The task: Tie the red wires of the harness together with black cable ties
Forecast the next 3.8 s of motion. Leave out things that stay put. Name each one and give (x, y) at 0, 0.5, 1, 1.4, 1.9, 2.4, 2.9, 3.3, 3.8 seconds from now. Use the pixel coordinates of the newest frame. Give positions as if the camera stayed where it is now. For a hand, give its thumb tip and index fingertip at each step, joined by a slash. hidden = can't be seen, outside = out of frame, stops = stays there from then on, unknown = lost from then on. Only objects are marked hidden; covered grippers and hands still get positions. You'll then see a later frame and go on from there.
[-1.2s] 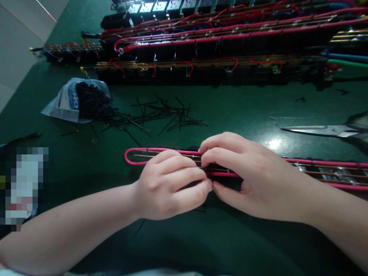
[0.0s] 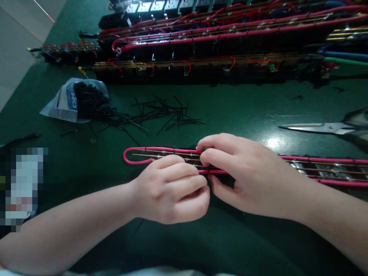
left hand: (206, 187)/(205, 194) (205, 192)/(203, 198) (207, 188)/(200, 195) (206, 189)/(200, 196) (207, 190)/(200, 196) (208, 189)/(195, 196) (207, 188)/(198, 195) (206, 187)/(197, 194) (209, 202)/(205, 198)
right hand: (212, 170)/(207, 172) (211, 166)/(207, 171) (211, 166)/(208, 172) (211, 165)/(215, 176) (211, 165)/(209, 174) (211, 163)/(206, 171) (210, 165)/(199, 163) (209, 165)/(194, 159) (208, 163)/(193, 159)

